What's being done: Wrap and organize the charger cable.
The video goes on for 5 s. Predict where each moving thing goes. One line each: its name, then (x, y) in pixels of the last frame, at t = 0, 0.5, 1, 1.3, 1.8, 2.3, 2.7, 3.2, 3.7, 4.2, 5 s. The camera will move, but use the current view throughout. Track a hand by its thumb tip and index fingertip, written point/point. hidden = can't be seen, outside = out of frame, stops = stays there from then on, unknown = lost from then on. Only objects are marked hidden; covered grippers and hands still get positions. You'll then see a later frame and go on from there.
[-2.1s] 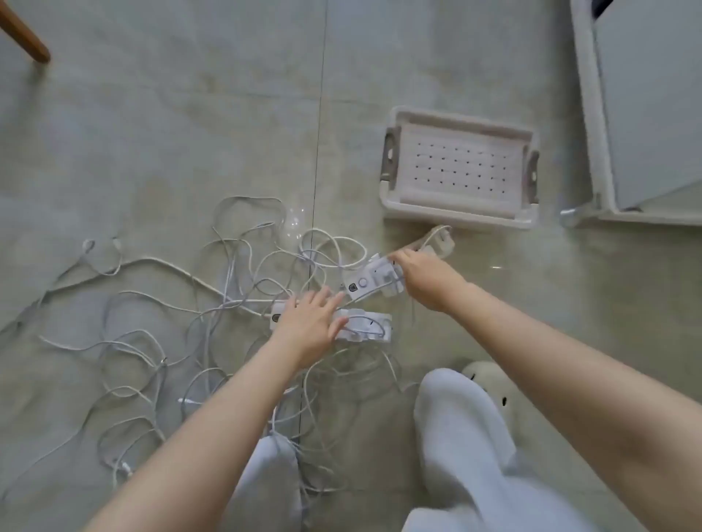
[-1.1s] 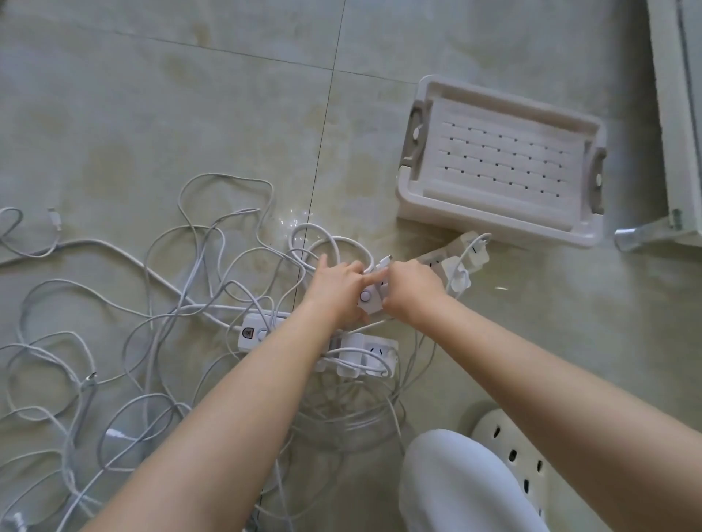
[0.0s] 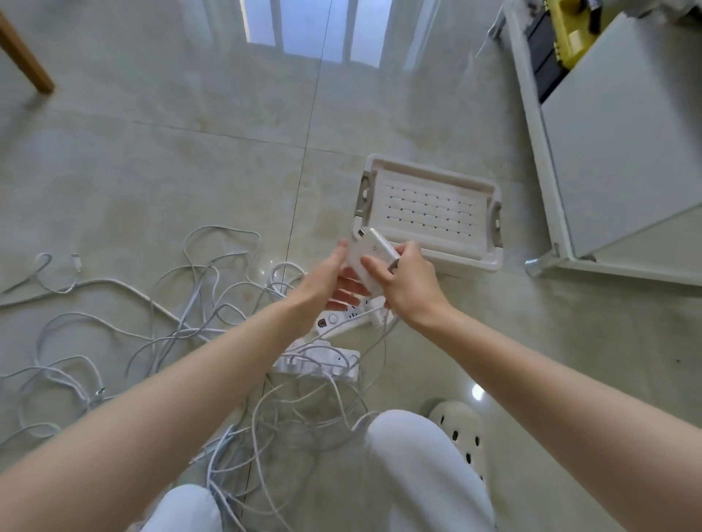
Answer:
white charger with cable: (373, 257) (330, 247) (457, 489) outside outside outside (380, 480) outside (335, 518) (379, 464) outside
left hand: (348, 241)/(371, 287) (361, 228)/(375, 263) unknown
right hand: (361, 254)/(384, 252) (357, 320)/(371, 304) (423, 506)/outside outside (396, 487)/(429, 517) outside outside outside outside outside (401, 475)/(436, 481)

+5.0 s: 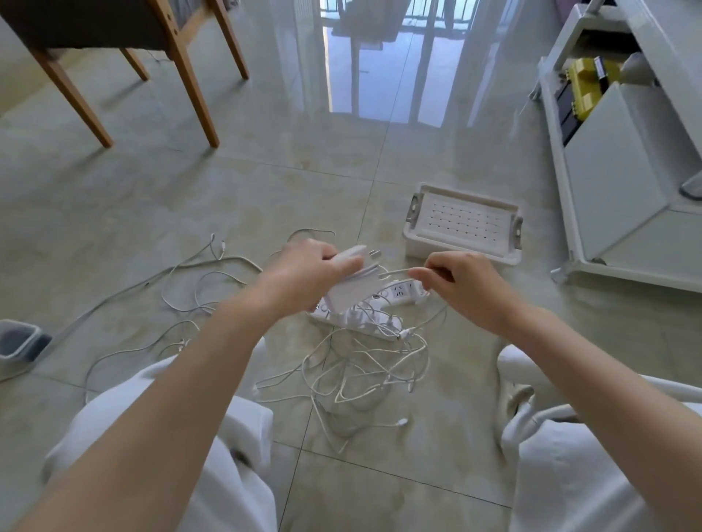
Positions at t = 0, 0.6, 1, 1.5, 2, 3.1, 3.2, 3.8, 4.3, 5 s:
white charger with cable: (353, 282) (371, 248) (377, 249) (377, 244) (384, 266) (387, 251) (390, 253) (394, 255) (380, 300) (397, 294)
left hand: (361, 256)/(341, 282) (379, 239)/(369, 264) (358, 248)/(384, 258) (365, 249)/(394, 244) (381, 243)/(378, 272) (380, 234)/(373, 259) (375, 233)/(394, 264) (380, 253)/(396, 264) (389, 255)/(376, 302) (364, 311)/(378, 279)
right hand: (407, 270)/(425, 290) (368, 297)/(362, 300) (385, 287)/(368, 309) (372, 337)/(371, 365) (406, 297)/(412, 315) (374, 333)/(363, 308) (374, 330)/(367, 320) (387, 317)/(369, 305) (388, 340)/(388, 333) (424, 360)/(429, 360)

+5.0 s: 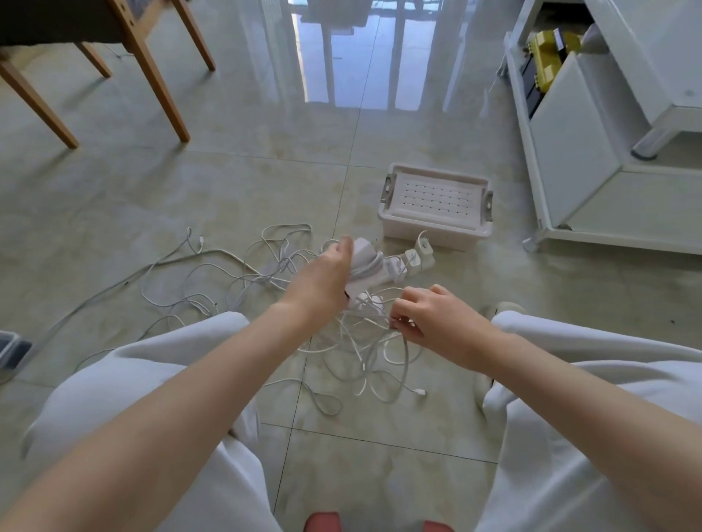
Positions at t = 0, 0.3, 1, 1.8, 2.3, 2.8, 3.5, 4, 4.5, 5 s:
white charger with cable: (364, 265) (375, 263) (375, 245) (366, 264) (377, 285) (353, 260) (369, 267) (361, 261) (323, 250) (350, 260)
left hand: (334, 284)/(346, 252) (345, 273)/(360, 246) (395, 297)/(384, 281) (379, 295)/(367, 247) (396, 324)/(387, 303) (383, 288)/(366, 277) (401, 299)/(389, 270) (391, 284)/(385, 264) (343, 268)/(313, 246) (374, 239)/(358, 261)
right hand: (393, 325)/(398, 325) (407, 344)/(383, 344) (386, 307)/(394, 319) (396, 257)/(396, 260) (435, 282)/(423, 263) (450, 285)/(445, 283) (390, 305)/(391, 300) (423, 283)/(420, 300) (428, 251)/(415, 263) (386, 313)/(366, 300)

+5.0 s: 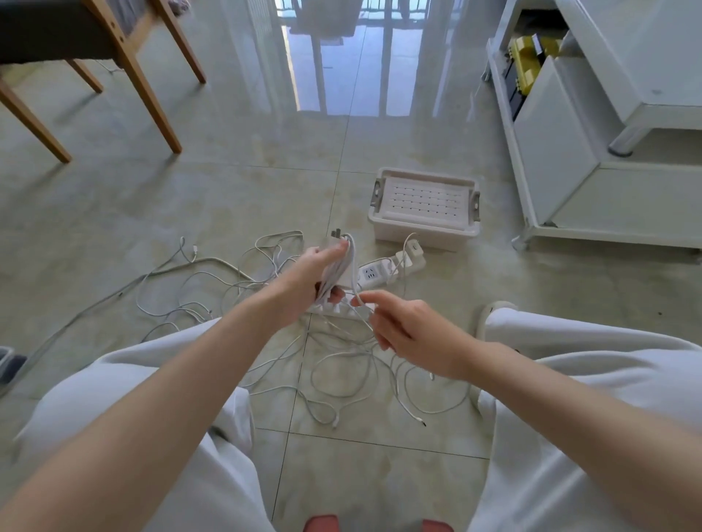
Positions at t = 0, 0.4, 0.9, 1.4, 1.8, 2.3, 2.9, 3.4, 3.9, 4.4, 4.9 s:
white charger with cable: (336, 261) (356, 245) (342, 290) (347, 265) (365, 261) (340, 235) (349, 238) (339, 231) (316, 229) (336, 317) (333, 292)
left hand: (358, 239)/(345, 262) (339, 220)/(368, 241) (359, 252)/(353, 279) (365, 269)/(332, 249) (372, 240)/(355, 256) (349, 223)/(353, 239) (338, 216)/(361, 237) (324, 207)/(350, 229) (306, 203)/(328, 222) (348, 285)/(335, 307) (335, 266)/(325, 280)
right hand: (371, 311)/(352, 298) (363, 343)/(351, 351) (400, 292)/(406, 309) (384, 266)/(377, 279) (360, 326)/(346, 323) (384, 342)/(382, 316) (383, 319)/(392, 320) (346, 364)/(326, 376) (363, 333)/(353, 350) (386, 269)/(394, 289) (403, 259)/(397, 281)

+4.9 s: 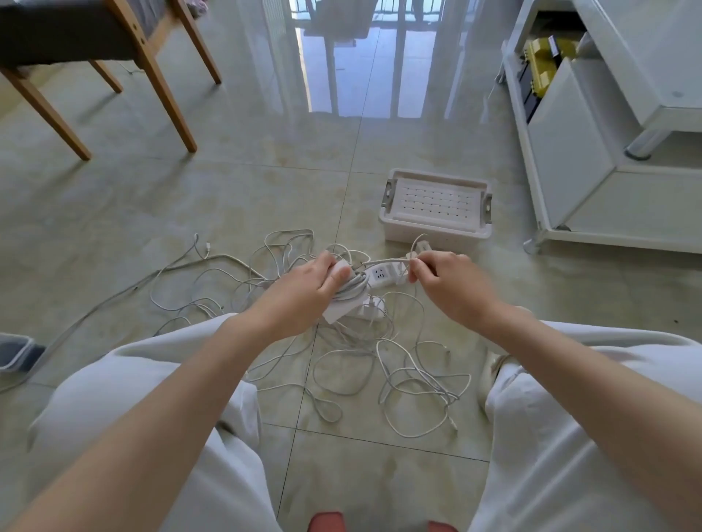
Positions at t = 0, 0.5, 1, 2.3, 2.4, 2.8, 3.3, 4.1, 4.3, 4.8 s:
white charger with cable: (346, 290) (347, 275) (346, 253) (374, 298) (373, 294) (347, 267) (363, 284) (353, 253) (352, 250) (361, 247)
left hand: (348, 263)/(337, 278) (345, 252)/(337, 267) (370, 237)/(353, 248) (391, 285)/(384, 285) (384, 280)/(377, 280) (350, 250)/(341, 259) (367, 266)/(359, 274) (344, 234)/(355, 241) (341, 231)/(354, 235) (347, 228)/(363, 232)
right hand: (415, 258)/(408, 280) (380, 295)/(372, 309) (374, 314)/(350, 311) (392, 284)/(387, 288) (392, 283)/(390, 286) (392, 300)/(398, 302) (419, 276)/(415, 272) (383, 290)/(375, 289) (387, 291)/(375, 295) (382, 286)/(374, 295)

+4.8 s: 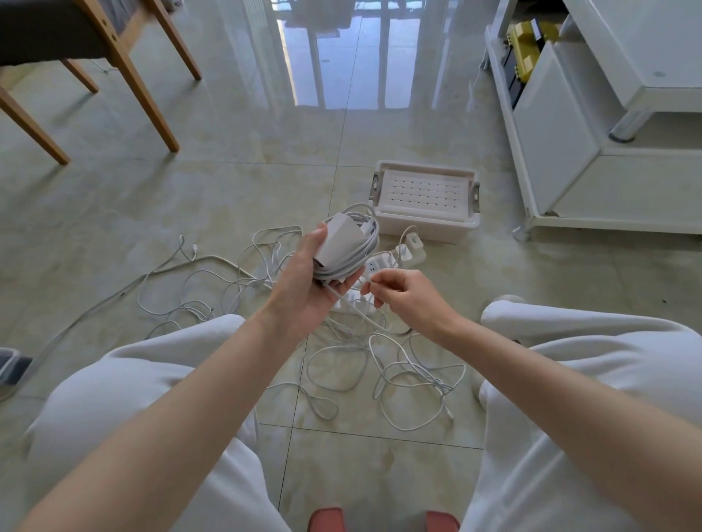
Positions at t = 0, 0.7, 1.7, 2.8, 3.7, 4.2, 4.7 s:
white charger with cable: (344, 243) (346, 238) (361, 271) (343, 254) (366, 263) (366, 276) (375, 283)
left hand: (329, 224)/(345, 228) (327, 218)/(350, 225) (364, 255)/(358, 265) (328, 238)/(346, 250) (359, 246)/(374, 258) (370, 262)/(356, 270) (383, 272)/(366, 272)
right hand: (368, 282)/(359, 291) (368, 275)/(362, 288) (362, 277)/(364, 283) (409, 265)/(392, 272) (380, 295)/(376, 269) (390, 268)/(388, 273) (388, 275)/(403, 285)

